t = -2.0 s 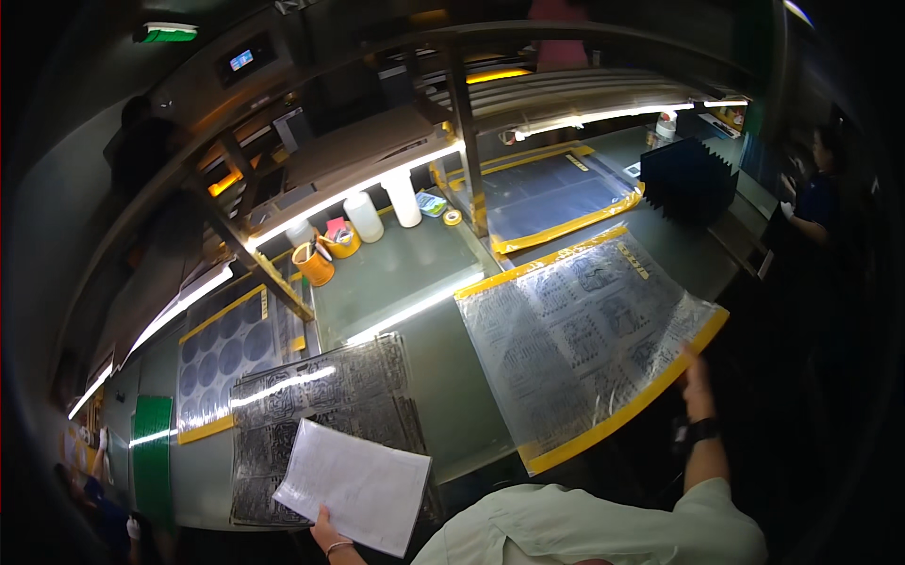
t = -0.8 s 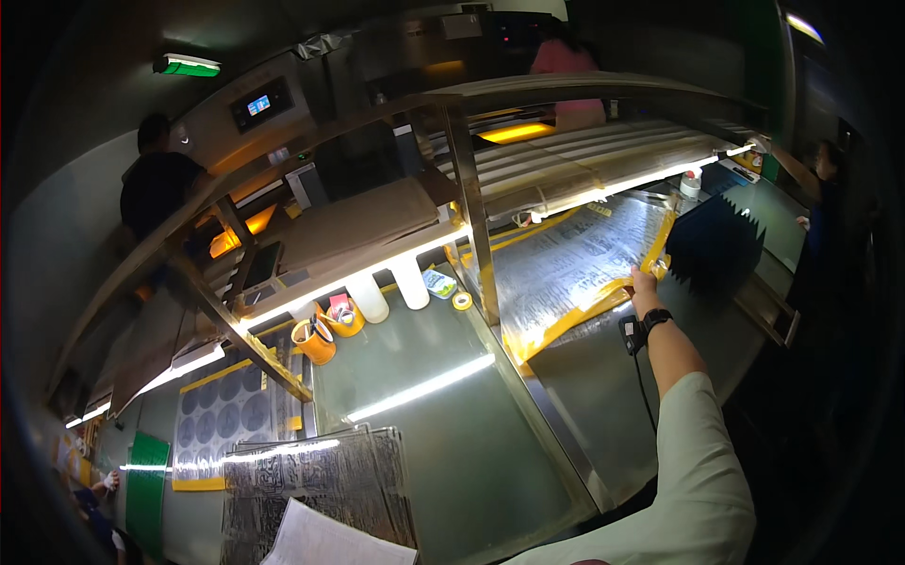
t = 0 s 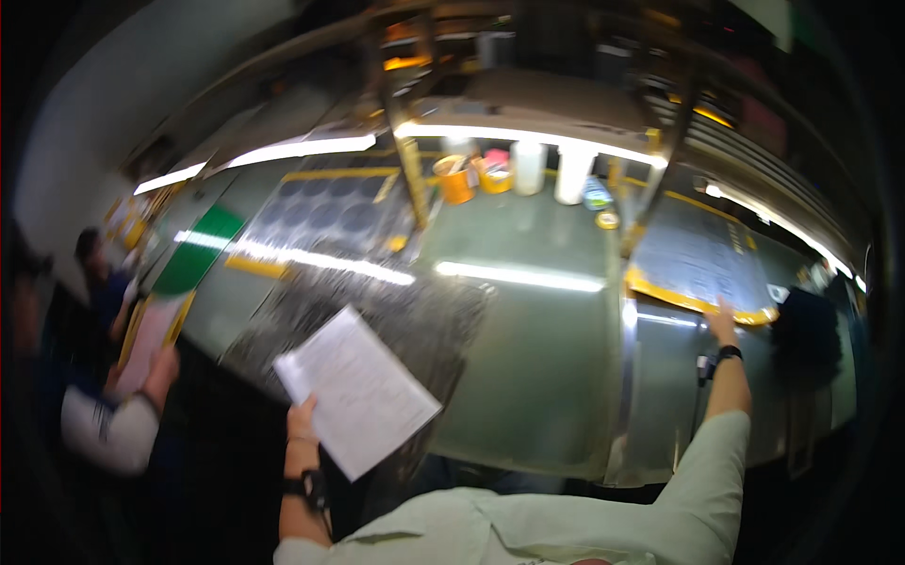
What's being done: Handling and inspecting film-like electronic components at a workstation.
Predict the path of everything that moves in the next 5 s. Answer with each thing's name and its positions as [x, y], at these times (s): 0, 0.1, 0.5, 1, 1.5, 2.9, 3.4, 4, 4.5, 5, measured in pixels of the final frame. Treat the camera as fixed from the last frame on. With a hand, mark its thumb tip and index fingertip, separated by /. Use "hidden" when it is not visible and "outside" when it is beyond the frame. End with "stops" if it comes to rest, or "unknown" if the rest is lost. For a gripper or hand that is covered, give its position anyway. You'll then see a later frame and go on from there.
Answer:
white paper document: [356, 391] [365, 384] [373, 393] [389, 386] [399, 357] [381, 278] [352, 226] [363, 218] stops
stack of black circuit-pattern films: [371, 346] [371, 346] [371, 346] [371, 346] [359, 333] [457, 381] [495, 339] [496, 332] [485, 353] [490, 360]
left hand: [311, 394]/[312, 393] [319, 388]/[320, 390] [328, 390]/[331, 388] [350, 377]/[355, 383] [331, 369]/[335, 377] [370, 349]/[377, 341] [432, 331]/[428, 326] [436, 320]/[427, 320] [388, 354]/[390, 346] [394, 389]/[389, 377]
right hand: [701, 313]/[713, 294] [707, 307]/[715, 292] [536, 371]/[524, 349] [435, 403]/[451, 373] [457, 373]/[459, 357] [453, 291]/[452, 270] [378, 227]/[381, 226] [387, 255]/[389, 241] [582, 442]/[595, 410] [554, 456]/[573, 426]

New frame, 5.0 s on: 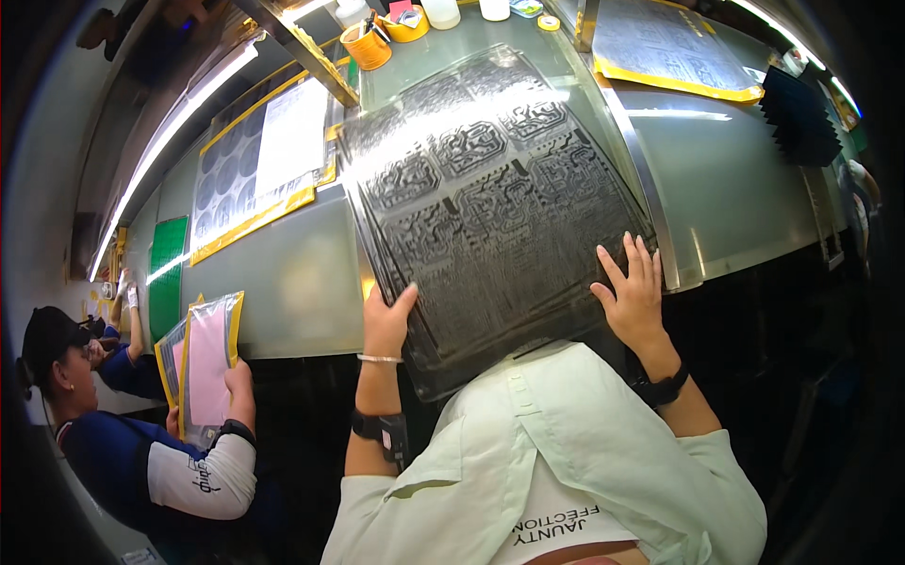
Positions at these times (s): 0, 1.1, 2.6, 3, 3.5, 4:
stack of black circuit-pattern films: [492, 209] [503, 187] [508, 194] [504, 197] [498, 193] [500, 188]
left hand: [411, 287]/[400, 276] [412, 256]/[414, 257] [393, 264]/[398, 276] [397, 280]/[395, 279] [400, 279]/[399, 281] [413, 288]/[393, 270]
right hand: [599, 285]/[607, 247] [576, 274]/[580, 241] [644, 274]/[651, 256] [632, 271]/[640, 247] [638, 274]/[643, 254] [641, 242]/[637, 232]

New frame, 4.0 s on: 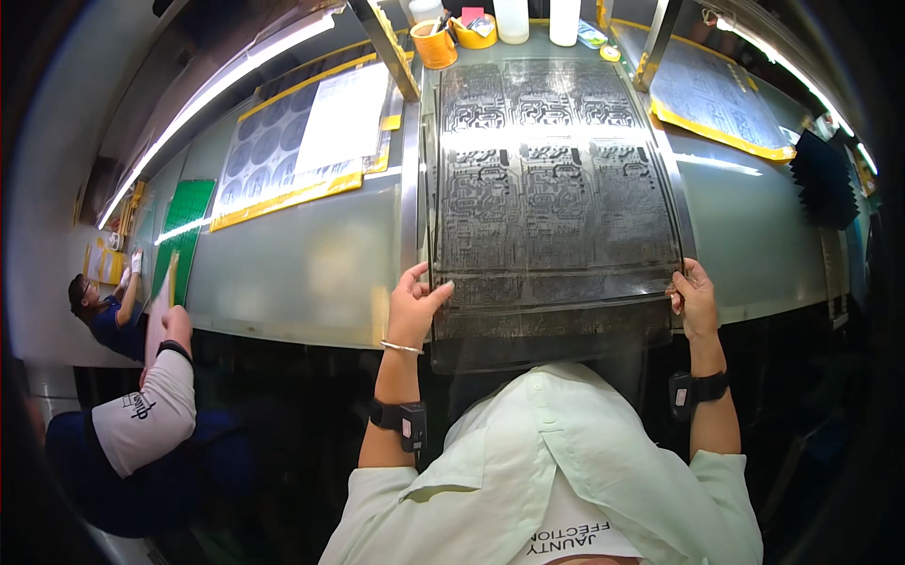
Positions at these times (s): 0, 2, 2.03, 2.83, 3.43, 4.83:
left hand: [449, 283]/[429, 264] [528, 334]/[517, 295] [532, 337]/[521, 300] [548, 361]/[540, 303] [506, 382]/[508, 319] [511, 326]/[501, 296]
right hand: [677, 271]/[674, 262] [672, 238]/[669, 241] [672, 238]/[669, 241] [676, 232]/[676, 239] [672, 238]/[671, 244] [671, 243]/[667, 260]

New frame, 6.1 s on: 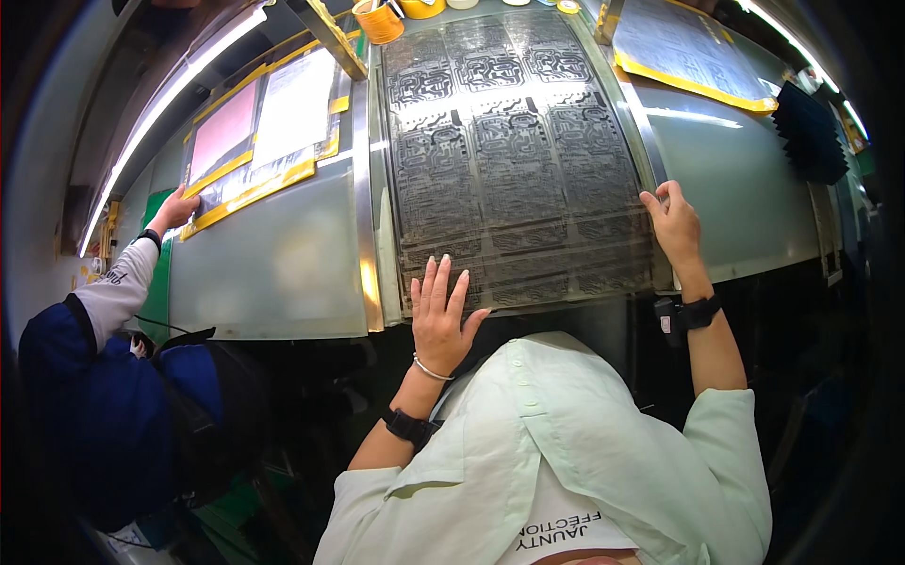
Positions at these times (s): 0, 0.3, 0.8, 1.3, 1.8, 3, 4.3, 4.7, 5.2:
small yellowish tape roll: [568, 6] hidden hidden hidden hidden hidden [575, 17] [583, 26] [554, 27]
left hand: [486, 309]/[466, 274] [438, 317]/[420, 294] [428, 312]/[415, 285] unknown
right hand: [646, 197]/[661, 201] [662, 268]/[662, 248] [626, 301]/[635, 264] [626, 296]/[637, 259] [632, 290]/[642, 255] [638, 296]/[641, 260] [565, 7]/[566, 8] [580, 20]/[577, 15] [559, 18]/[558, 18]

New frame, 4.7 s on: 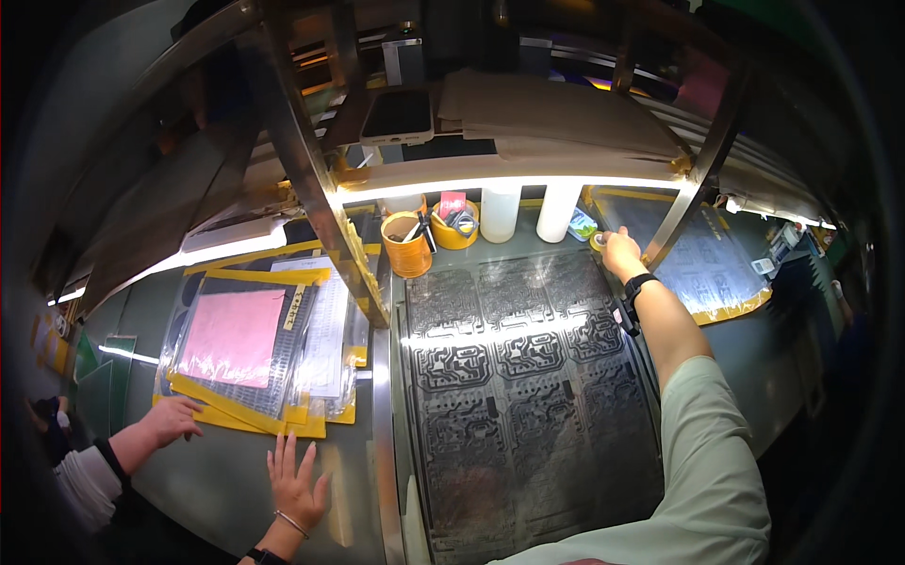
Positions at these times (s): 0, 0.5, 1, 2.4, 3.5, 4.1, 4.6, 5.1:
small yellowish tape roll: [600, 242] [598, 275] [579, 558] outside outside outside outside outside
left hand: [325, 479]/[312, 450] [318, 470]/[306, 441] outside/[566, 540] outside outside outside outside outside
right hand: [607, 247]/[603, 240] [614, 289]/[613, 288] outside outside [656, 512]/[662, 515] [663, 507]/[667, 507] [664, 503]/[669, 504] unknown

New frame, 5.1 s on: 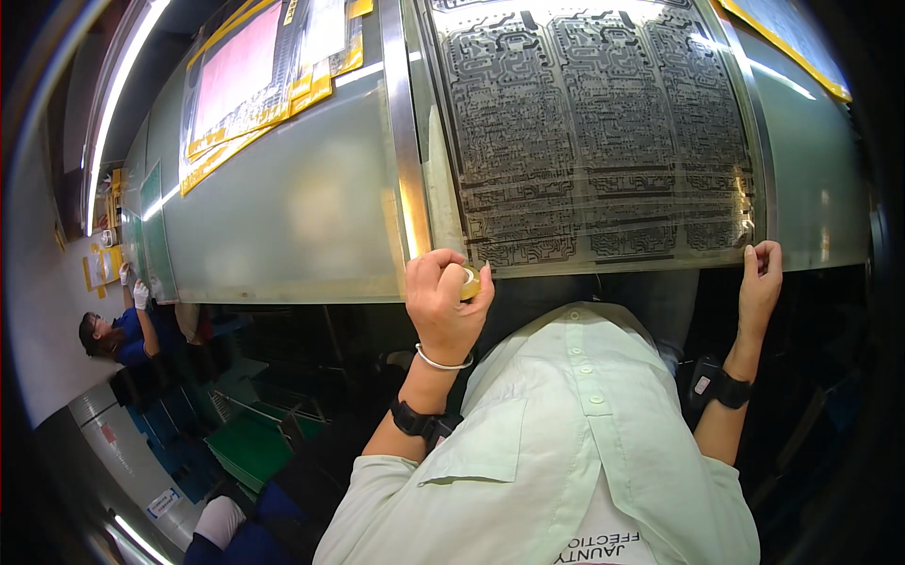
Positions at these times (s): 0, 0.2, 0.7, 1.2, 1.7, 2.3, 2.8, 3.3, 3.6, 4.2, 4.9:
small yellowish tape roll: [467, 282] [472, 284] [479, 276] [476, 276] [466, 288] [508, 286] [519, 274] [439, 249] [434, 248] [446, 251] [464, 249]
left hand: [481, 270]/[463, 281] [483, 270]/[466, 280] [488, 268]/[468, 267] [488, 287]/[474, 276] [477, 314]/[472, 297] [511, 314]/[512, 300] [532, 297]/[505, 283] [446, 241]/[427, 262] [451, 246]/[429, 259] [466, 245]/[437, 255] [476, 238]/[459, 244]

